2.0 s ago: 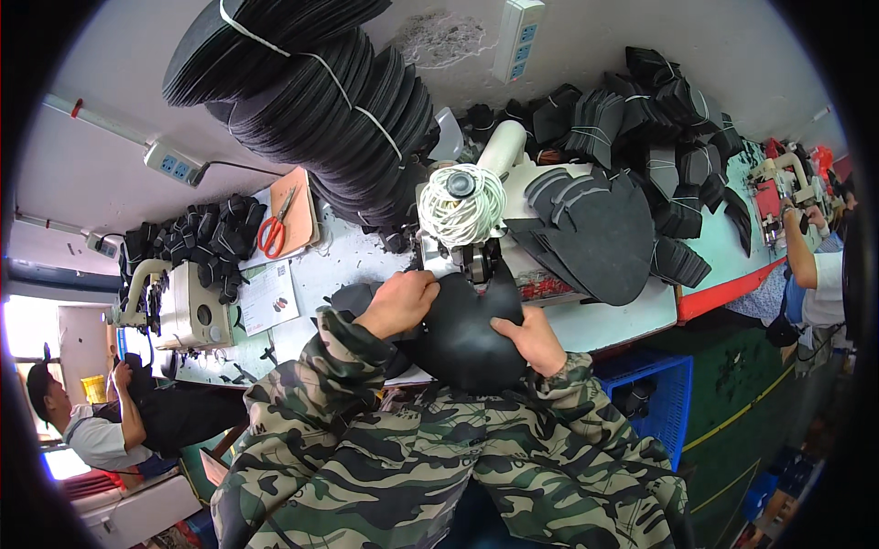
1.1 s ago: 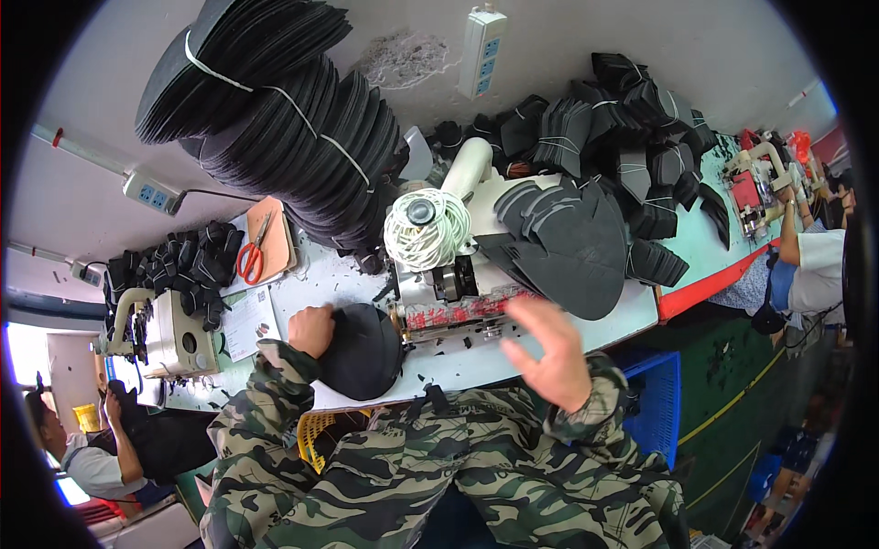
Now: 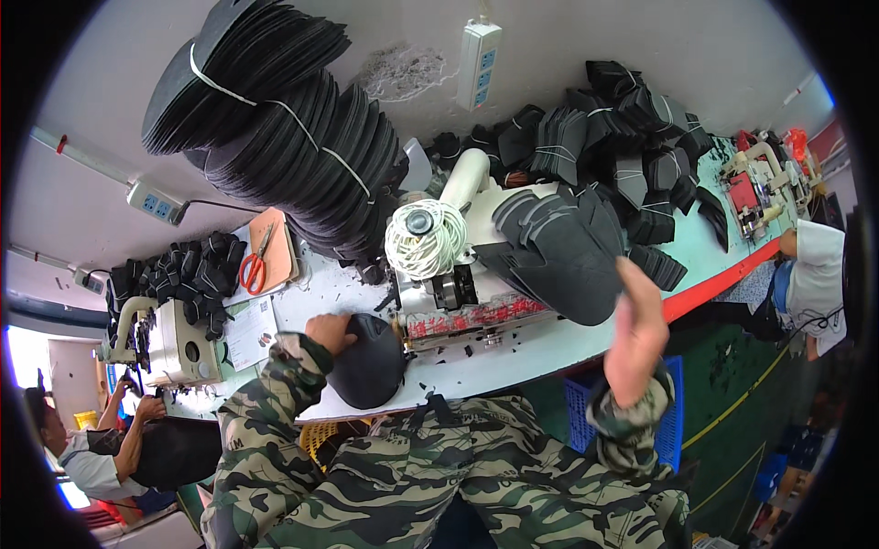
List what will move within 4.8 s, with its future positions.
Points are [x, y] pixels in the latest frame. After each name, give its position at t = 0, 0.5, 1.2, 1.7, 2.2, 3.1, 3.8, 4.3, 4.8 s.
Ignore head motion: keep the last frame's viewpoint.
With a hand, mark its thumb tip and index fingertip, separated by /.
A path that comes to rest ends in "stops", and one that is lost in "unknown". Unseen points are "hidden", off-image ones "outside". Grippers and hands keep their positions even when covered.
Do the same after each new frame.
black leather shoe piece: [368, 360] [447, 362] [589, 294] [573, 270] [573, 270] hidden hidden hidden hidden
black leather shoe piece: hidden hidden [368, 362] [368, 359] [400, 401] [575, 265] [575, 265] hidden hidden
black leather shoe piece: hidden hidden hidden hidden hidden [366, 359] [450, 354] [563, 286] [578, 265]
black leather shoe piece: hidden hidden hidden hidden hidden hidden hidden [368, 362] [386, 388]
left hand: [355, 333]/[347, 317] [416, 354]/[422, 357] [367, 305]/[362, 298] [352, 328]/[341, 311] [403, 385]/[416, 371] [359, 313]/[351, 305] [417, 310]/[413, 318] [370, 299]/[366, 294] [399, 369]/[407, 364]
right hand: [609, 307]/[608, 272] [471, 372]/[461, 346] [598, 323]/[595, 302] [490, 367]/[487, 339] [483, 384]/[475, 341] [607, 307]/[605, 275] [479, 340]/[473, 336] [593, 331]/[580, 314] [476, 378]/[467, 345]

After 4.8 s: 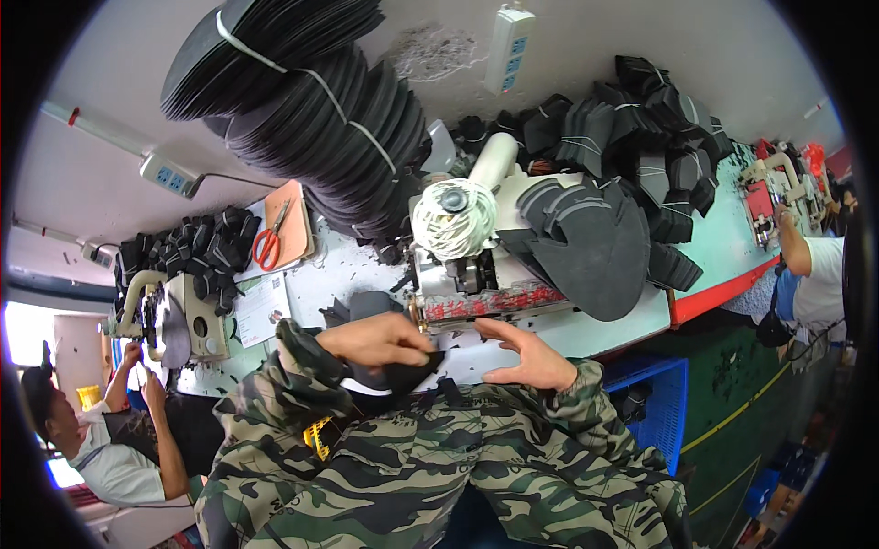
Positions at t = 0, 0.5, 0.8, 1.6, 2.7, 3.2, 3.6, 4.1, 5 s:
black leather shoe piece: [398, 371] [465, 339] [522, 313] [603, 258] hidden hidden hidden hidden hidden
black leather shoe piece: hidden hidden [385, 344] [456, 342] [600, 261] [600, 261] [600, 261] hidden hidden
black leather shoe piece: hidden hidden hidden hidden [380, 341] [472, 339] [465, 341] [607, 240] [604, 255]
black leather shoe piece: hidden hidden hidden hidden hidden hidden hidden [381, 343] [461, 336]
left hand: [414, 351]/[422, 347] [450, 277]/[444, 281] [401, 265]/[395, 265] [427, 301]/[427, 305] [360, 307]/[351, 296] [433, 322]/[442, 322] [447, 280]/[441, 281] [372, 308]/[368, 297] [427, 299]/[429, 304]
right hand: [491, 365]/[483, 331] [505, 333]/[497, 331] [575, 332]/[567, 314] [495, 337]/[489, 318] [623, 281]/[654, 256] [502, 350]/[497, 321] [490, 346]/[484, 343] [608, 300]/[617, 265] [495, 340]/[487, 336]

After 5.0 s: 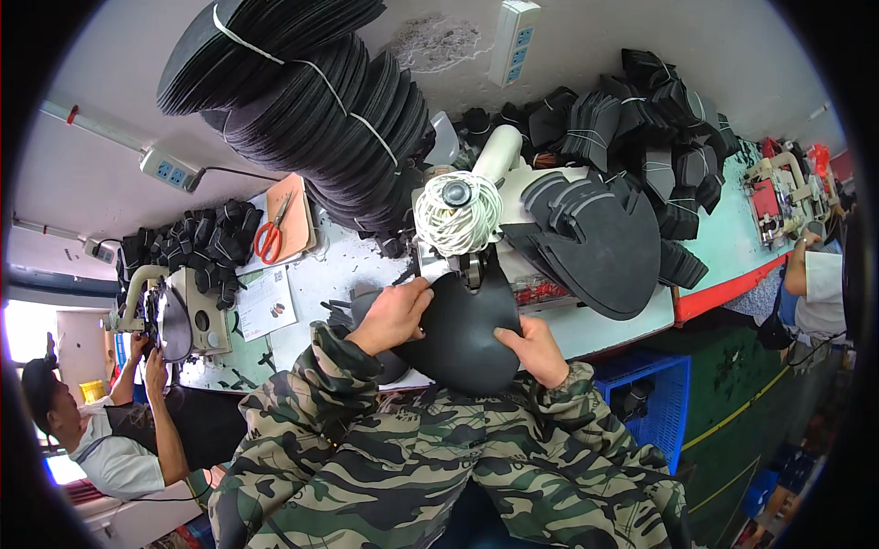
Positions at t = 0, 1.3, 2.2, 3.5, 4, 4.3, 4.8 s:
black leather shoe piece: [463, 331] [601, 247] [601, 247] hidden hidden hidden hidden
black leather shoe piece: hidden [379, 355] [464, 331] [600, 245] [600, 245] [600, 245] hidden
black leather shoe piece: hidden hidden hidden [382, 339] [465, 334] [470, 333] [608, 249]
left hand: [430, 293]/[431, 298] [400, 338]/[407, 330] [439, 280]/[432, 278] [378, 310]/[378, 298] [438, 285]/[434, 289] [452, 274]/[447, 271] [371, 303]/[367, 288]
right hand: [498, 335]/[489, 331] [598, 302]/[617, 266] [497, 319]/[490, 317] [492, 355]/[493, 322] [503, 319]/[497, 315] [494, 340]/[487, 338] [581, 294]/[587, 263]

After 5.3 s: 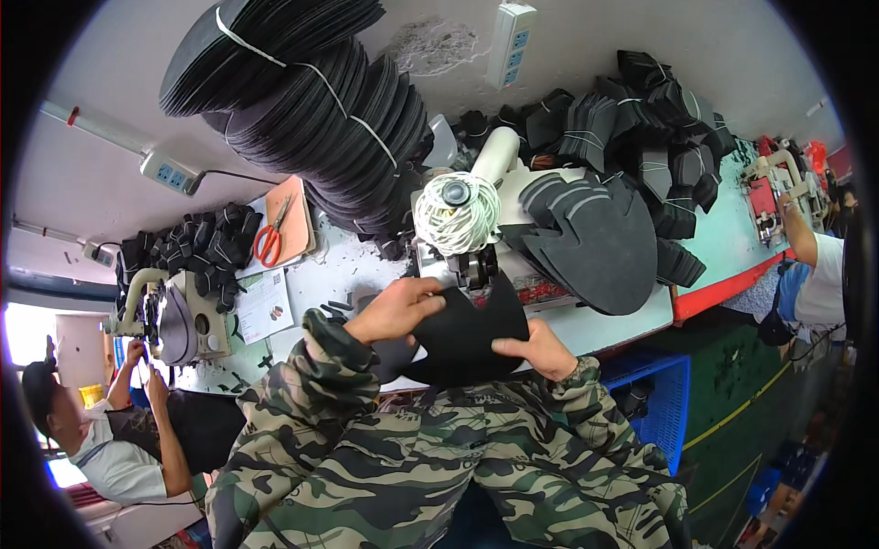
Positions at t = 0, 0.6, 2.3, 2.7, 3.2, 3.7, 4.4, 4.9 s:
black leather shoe piece: [464, 336] [485, 326] [606, 248] hidden hidden hidden hidden hidden
black leather shoe piece: [389, 357] [389, 357] [467, 333] [607, 241] hidden hidden hidden hidden
stack of black leather pieces: [596, 244] [596, 244] [596, 244] [596, 244] [608, 286] [600, 278] [574, 280] [550, 409]
left hand: [444, 312]/[444, 315] [436, 265]/[436, 269] [452, 273]/[447, 280] [514, 302]/[501, 277] [584, 267]/[564, 211] [601, 329]/[608, 297] [544, 285]/[536, 270] [531, 400]/[530, 344]
right hand: [496, 343]/[488, 331] [498, 356]/[492, 342] [489, 341]/[482, 332] [636, 273]/[655, 234] [638, 295]/[634, 281] [626, 316]/[613, 292] [619, 302]/[614, 284] [586, 370]/[564, 342]

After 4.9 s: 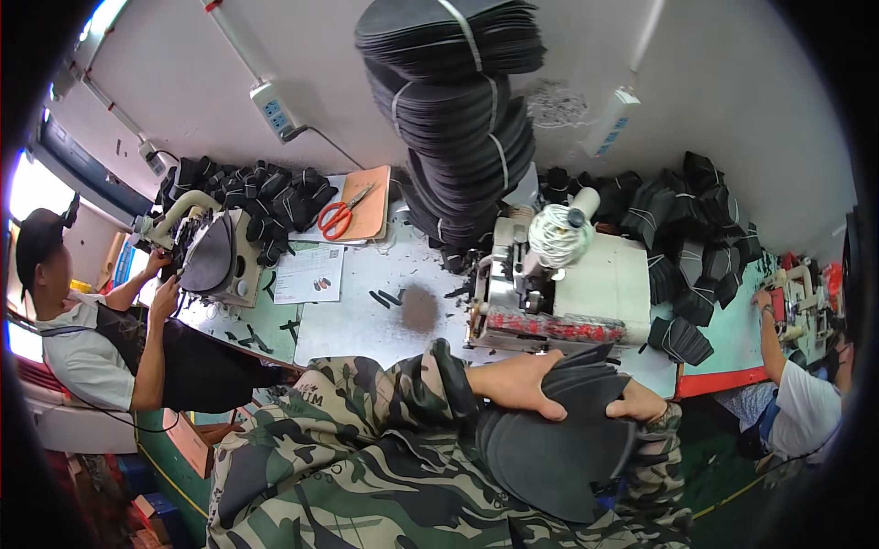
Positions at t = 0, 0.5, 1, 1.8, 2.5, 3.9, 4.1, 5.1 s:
stack of black leather pieces: [560, 439] [535, 435] [519, 425] [533, 430] [651, 370] [664, 363] stops
bundle of black leather pieces: [448, 37] [448, 37] [448, 37] [448, 37] [448, 37] [448, 37] [448, 37] [358, 53]
white elastic band: hidden hidden [389, 234] [528, 301] [657, 366] [671, 356] stops
left hand: [563, 414]/[566, 371] [394, 259]/[390, 248] [386, 235]/[385, 237] [511, 388]/[515, 398] [654, 374]/[663, 346] [377, 478]/[374, 472] [383, 468]/[381, 463] [223, 73]/[255, 24]
right hand: [608, 403]/[591, 379] [565, 439]/[562, 400] [551, 433]/[551, 393] [556, 447]/[562, 412] [656, 373]/[658, 360] [567, 470]/[561, 463] [558, 463]/[554, 456] [484, 244]/[446, 173]

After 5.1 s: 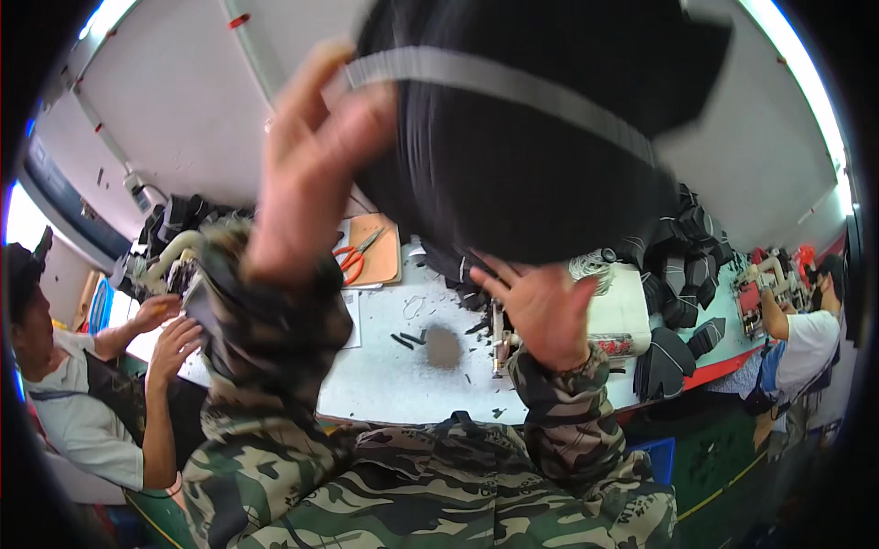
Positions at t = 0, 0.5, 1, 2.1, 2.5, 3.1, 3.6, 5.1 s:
bundle of black leather pieces: [522, 124] [431, 322] [492, 381] [534, 404] [526, 415] [528, 418] [526, 419] [509, 421]
thin stack of black leather pieces: hidden hidden hidden hidden hidden hidden [349, 360] [433, 357]
left hand: [396, 102]/[386, 50] [399, 371]/[382, 349] [413, 366]/[399, 385] [549, 415]/[528, 406] [533, 409]/[512, 405] [545, 420]/[537, 406] [321, 362]/[316, 350] [409, 333]/[413, 313]
right hand: [585, 287]/[528, 227] [475, 338]/[466, 324] [537, 383]/[516, 367] [518, 435]/[562, 407] [535, 425]/[560, 408] [535, 434]/[557, 410] [552, 429]/[559, 409] [538, 432]/[554, 417]

